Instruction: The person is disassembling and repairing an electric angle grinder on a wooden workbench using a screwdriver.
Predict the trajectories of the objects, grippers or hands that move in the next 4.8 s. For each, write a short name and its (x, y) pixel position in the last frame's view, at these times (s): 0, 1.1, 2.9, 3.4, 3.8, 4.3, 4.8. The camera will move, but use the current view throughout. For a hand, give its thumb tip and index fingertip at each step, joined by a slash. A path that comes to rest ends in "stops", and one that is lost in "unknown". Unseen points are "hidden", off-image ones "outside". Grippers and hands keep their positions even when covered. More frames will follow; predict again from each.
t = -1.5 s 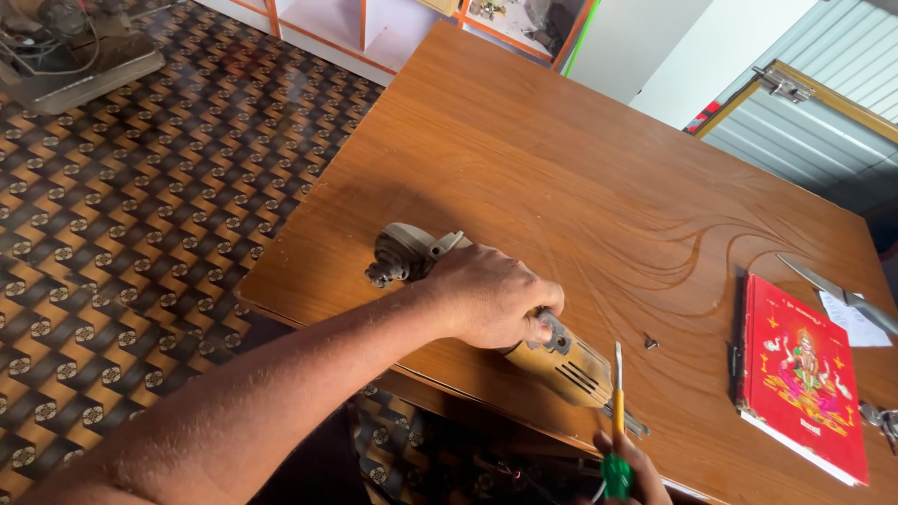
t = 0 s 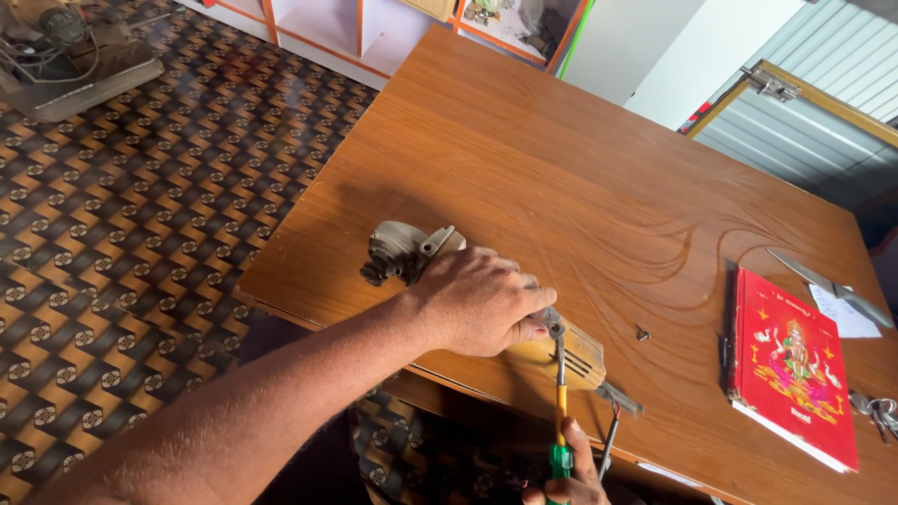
green-handled screwdriver: (561, 428) (673, 426) hidden (717, 469) (699, 419) (664, 317) (639, 301)
small grey brush cover: (549, 321) (543, 286) (666, 369) stops
left hand: (545, 337)/(539, 305) (549, 277)/(529, 280) (541, 346)/(512, 309) (538, 341)/(548, 306) (538, 311)/(565, 295) (532, 315)/(561, 310) (529, 324)/(560, 320)
right hand: outside/(560, 467) (631, 389)/(650, 364) unknown

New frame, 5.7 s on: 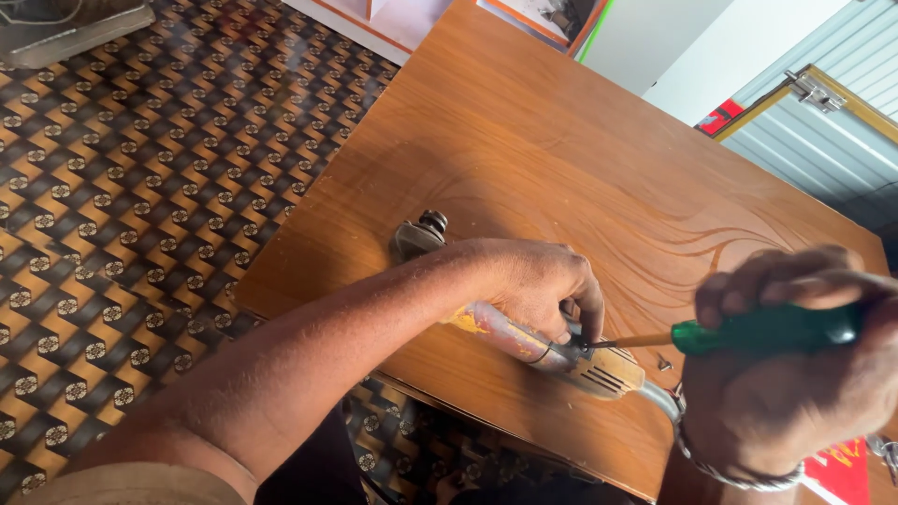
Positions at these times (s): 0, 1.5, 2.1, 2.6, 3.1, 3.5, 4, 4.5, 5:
green-handled screwdriver: (695, 337) (703, 318) (690, 325) (650, 266) (608, 251) (570, 255) (542, 235) (549, 242) (593, 238)
smartphone: hidden hidden hidden hidden hidden (886, 500) outside (872, 479) outside
left hand: (556, 342)/(591, 340) (657, 365)/(644, 325) (644, 363)/(620, 321) (622, 321)/(626, 318) (616, 311)/(612, 316) (569, 312)/(584, 312) (549, 300)/(559, 298) (540, 303)/(548, 301) (582, 296)/(593, 301)
right hand: outside/(805, 299) (791, 319)/(842, 281) (792, 340)/(809, 318) unknown

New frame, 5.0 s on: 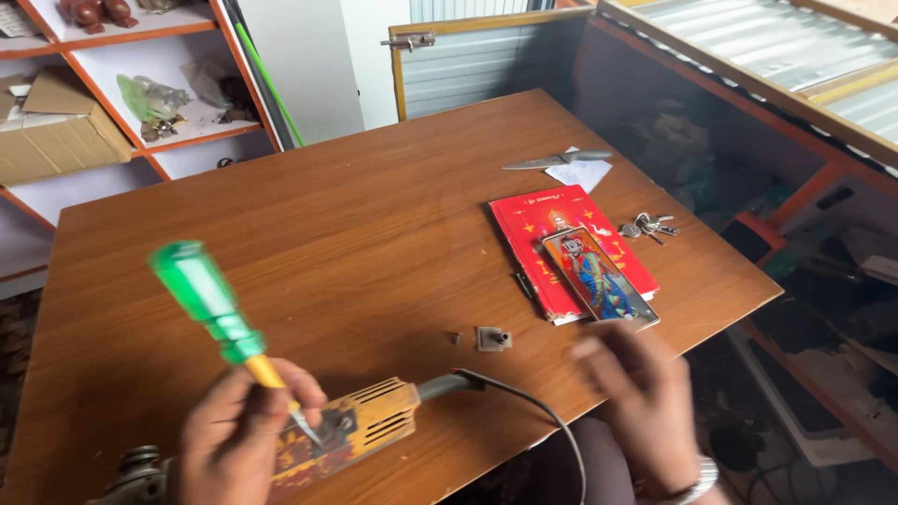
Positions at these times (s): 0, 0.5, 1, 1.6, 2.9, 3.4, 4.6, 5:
green-handled screwdriver: (241, 344) (259, 355) (271, 355) (309, 371) (332, 399) (318, 385) (309, 388) (303, 394)
left hand: (275, 391)/(295, 381) (286, 405)/(301, 398) (297, 413)/(312, 399) (326, 422)/(327, 410) (363, 426)/(362, 414) (356, 414)/(357, 411) (362, 402)/(339, 414) (352, 423)/(355, 410)
right hand: (579, 352)/(583, 344) (617, 298)/(634, 311) (623, 329)/(651, 327) (407, 359)/(408, 282) (281, 436)/(285, 349) (256, 413)/(238, 323) (234, 418)/(243, 362) (236, 431)/(238, 375)

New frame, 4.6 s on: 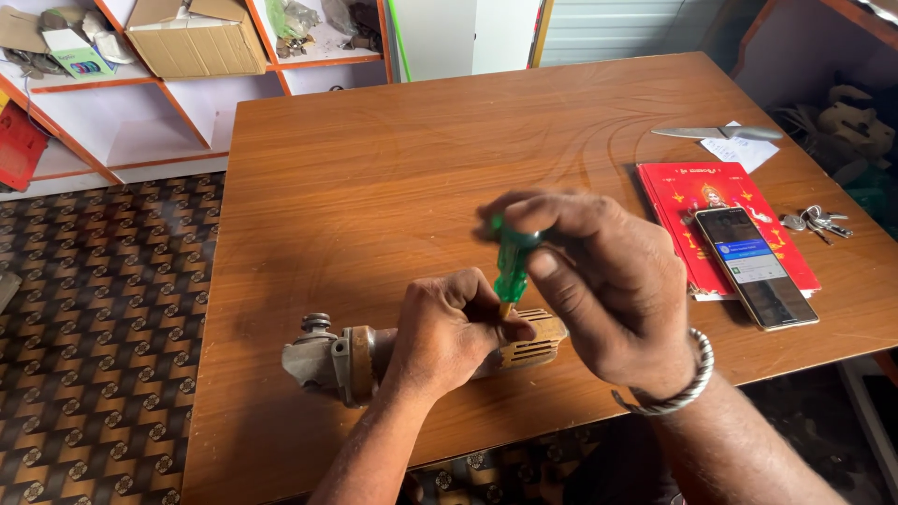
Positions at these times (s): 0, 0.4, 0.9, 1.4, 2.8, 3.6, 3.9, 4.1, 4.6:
yellow angle grinder: (418, 353) (418, 353) (418, 353) (418, 353) (425, 347) (448, 339) (450, 339) (436, 343) (427, 345)
green-handled screwdriver: (511, 281) (512, 284) (512, 279) (518, 286) (675, 284) outside (801, 439) (749, 390) (617, 399)
left hand: (522, 314)/(501, 320) (520, 329)/(521, 318) (527, 324)/(499, 313) (529, 333)/(493, 324) (511, 334)/(526, 317) (648, 244)/(642, 235) (527, 363)/(515, 302) (499, 369)/(482, 319) (490, 374)/(467, 328)
right hand: (508, 276)/(517, 227) (514, 286)/(511, 238) (500, 269)/(518, 208) (540, 304)/(534, 228) (763, 271)/(779, 231) outside (844, 423)/(840, 394) (820, 397)/(861, 376) (661, 436)/(704, 437)

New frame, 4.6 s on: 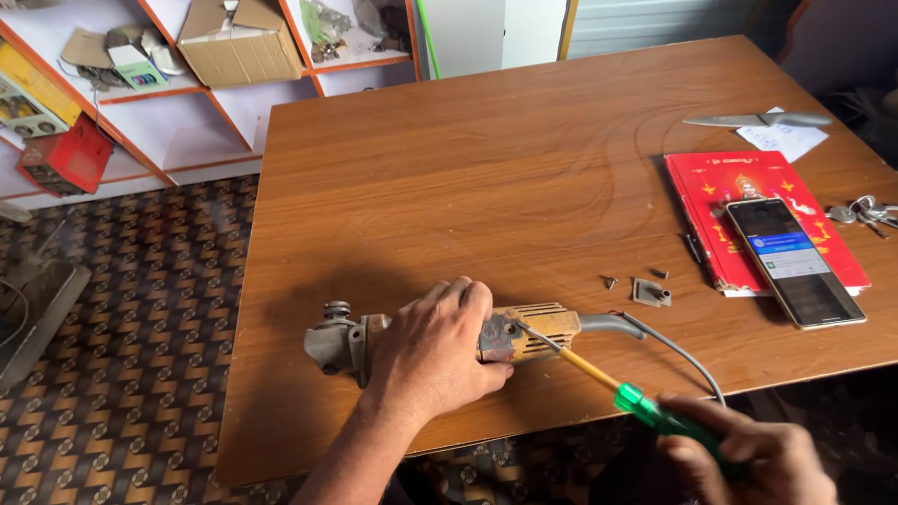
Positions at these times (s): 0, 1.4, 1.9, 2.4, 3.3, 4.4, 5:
green-handled screwdriver: (634, 401) (574, 432) (584, 403) (591, 442) (567, 413) (567, 430) (495, 435)
left hand: (504, 371)/(482, 325) (516, 387)/(481, 322) (514, 389)/(481, 325) (524, 394)/(489, 330) (521, 387)/(486, 323) (495, 340)/(484, 319) (498, 337)/(489, 310)
right hand: (680, 441)/(726, 445) (606, 484)/(583, 433) (600, 454)/(575, 402) (628, 485)/(599, 432) (613, 498)/(588, 425) (580, 465)/(572, 415) (478, 463)/(508, 415)

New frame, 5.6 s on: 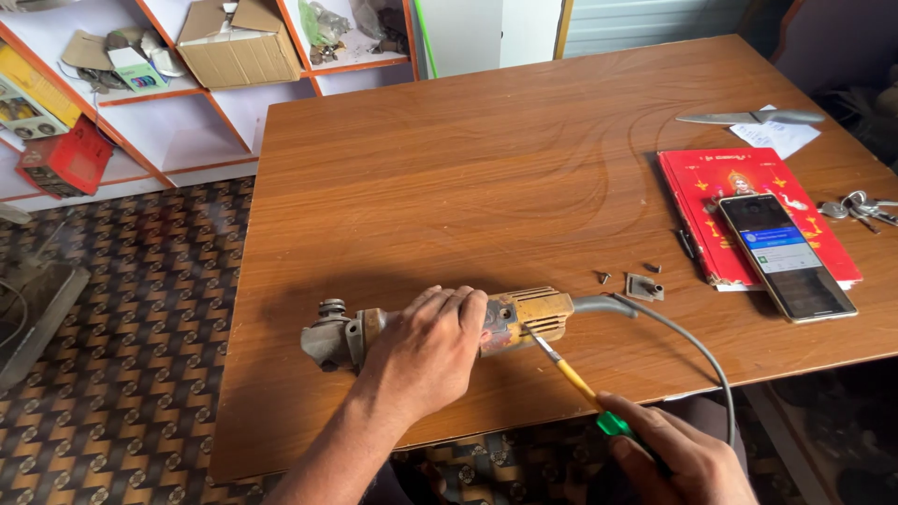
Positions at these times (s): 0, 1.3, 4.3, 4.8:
green-handled screwdriver: (603, 415) (539, 408) hidden hidden
right hand: (615, 443)/(608, 392) (546, 439)/(548, 399) unknown

